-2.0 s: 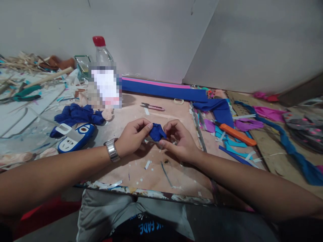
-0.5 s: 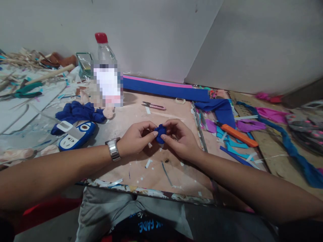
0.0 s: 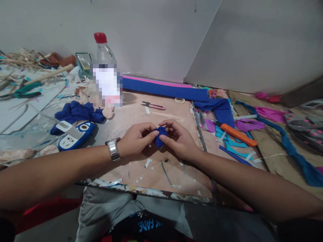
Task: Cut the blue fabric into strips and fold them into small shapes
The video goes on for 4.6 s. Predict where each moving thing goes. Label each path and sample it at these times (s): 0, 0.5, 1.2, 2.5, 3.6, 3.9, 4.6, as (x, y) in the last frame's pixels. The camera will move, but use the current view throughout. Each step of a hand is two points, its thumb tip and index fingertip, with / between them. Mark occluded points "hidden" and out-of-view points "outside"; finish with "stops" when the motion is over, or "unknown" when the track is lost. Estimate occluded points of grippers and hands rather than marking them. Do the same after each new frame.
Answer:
right hand: (159, 136)/(159, 126) (164, 132)/(169, 128) (162, 137)/(162, 136) (164, 135)/(155, 132) (161, 136)/(161, 134) (162, 136)/(159, 134) (162, 136)/(157, 135)

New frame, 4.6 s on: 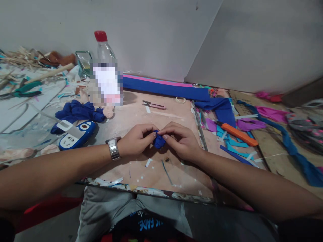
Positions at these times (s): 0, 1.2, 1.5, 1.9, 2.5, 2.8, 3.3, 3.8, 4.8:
left hand: (158, 134)/(159, 138) (161, 136)/(160, 139) (161, 136)/(159, 137) (161, 137)/(160, 138) (162, 139)/(160, 140) (161, 138)/(160, 139) (160, 137)/(160, 137) (160, 138)/(161, 136) (160, 137)/(158, 130)
right hand: (163, 135)/(158, 135) (162, 136)/(164, 131) (159, 141)/(158, 131) (161, 134)/(160, 134) (162, 135)/(157, 134) (163, 136)/(157, 136) (162, 140)/(155, 136) (163, 137)/(155, 134) (156, 145)/(155, 134)

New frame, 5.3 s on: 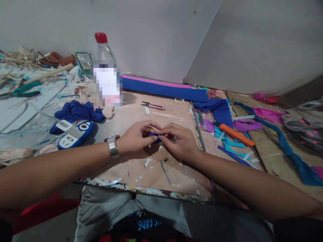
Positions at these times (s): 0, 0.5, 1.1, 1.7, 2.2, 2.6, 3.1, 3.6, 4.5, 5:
small folded blue fabric piece: (155, 137) (154, 138) (153, 137) (153, 131) stops

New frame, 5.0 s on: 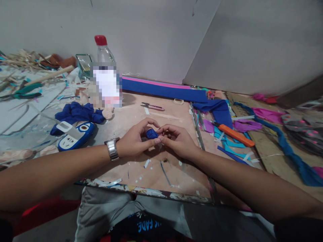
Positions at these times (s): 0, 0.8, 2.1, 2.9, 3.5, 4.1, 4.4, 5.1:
small folded blue fabric piece: (151, 134) (159, 130) (166, 136) (168, 137) (165, 135) stops
left hand: (162, 141)/(159, 129) (160, 137)/(155, 129) (159, 136)/(159, 133) (157, 136)/(159, 137) (157, 134)/(157, 133) (158, 134)/(157, 135) (158, 135)/(157, 135) (161, 136)/(156, 129)

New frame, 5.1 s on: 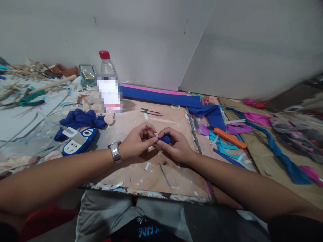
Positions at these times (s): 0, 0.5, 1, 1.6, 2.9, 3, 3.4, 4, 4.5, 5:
small folded blue fabric piece: (165, 139) (162, 127) (106, 112) hidden hidden hidden hidden hidden hidden hidden
long wide blue fabric strip: (158, 97) (158, 97) (158, 97) (158, 97) (157, 95) (157, 95) (174, 77) (155, 119) (151, 131) (149, 132)
left hand: (161, 140)/(155, 133) (155, 131)/(153, 133) (156, 149)/(157, 150) (157, 150)/(162, 141) (158, 144)/(158, 147) (158, 143)/(157, 146) (157, 135)/(157, 139) (154, 131)/(154, 128) (145, 121)/(146, 120) (142, 128)/(140, 112)
right hand: (157, 142)/(158, 139) (155, 127)/(158, 125) (107, 116)/(106, 119) unknown

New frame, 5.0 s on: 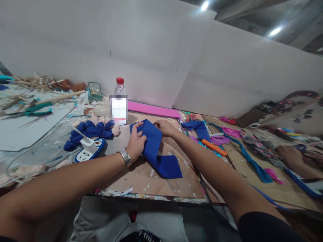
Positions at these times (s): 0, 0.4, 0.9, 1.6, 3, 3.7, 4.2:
long wide blue fabric strip: (153, 143) (153, 144) (160, 146) (166, 162) stops
pink thread snips: hidden (171, 129) (180, 131) (171, 148) stops
left hand: (147, 139)/(144, 125) (147, 138)/(149, 125) (154, 139)/(152, 131) (165, 152)/(157, 158) (161, 143)/(156, 153) (164, 147)/(156, 152) (164, 147)/(156, 149)
right hand: (155, 130)/(153, 127) (166, 131)/(169, 131) (169, 132)/(174, 136) (161, 149)/(162, 147) (160, 149)/(162, 148) stops

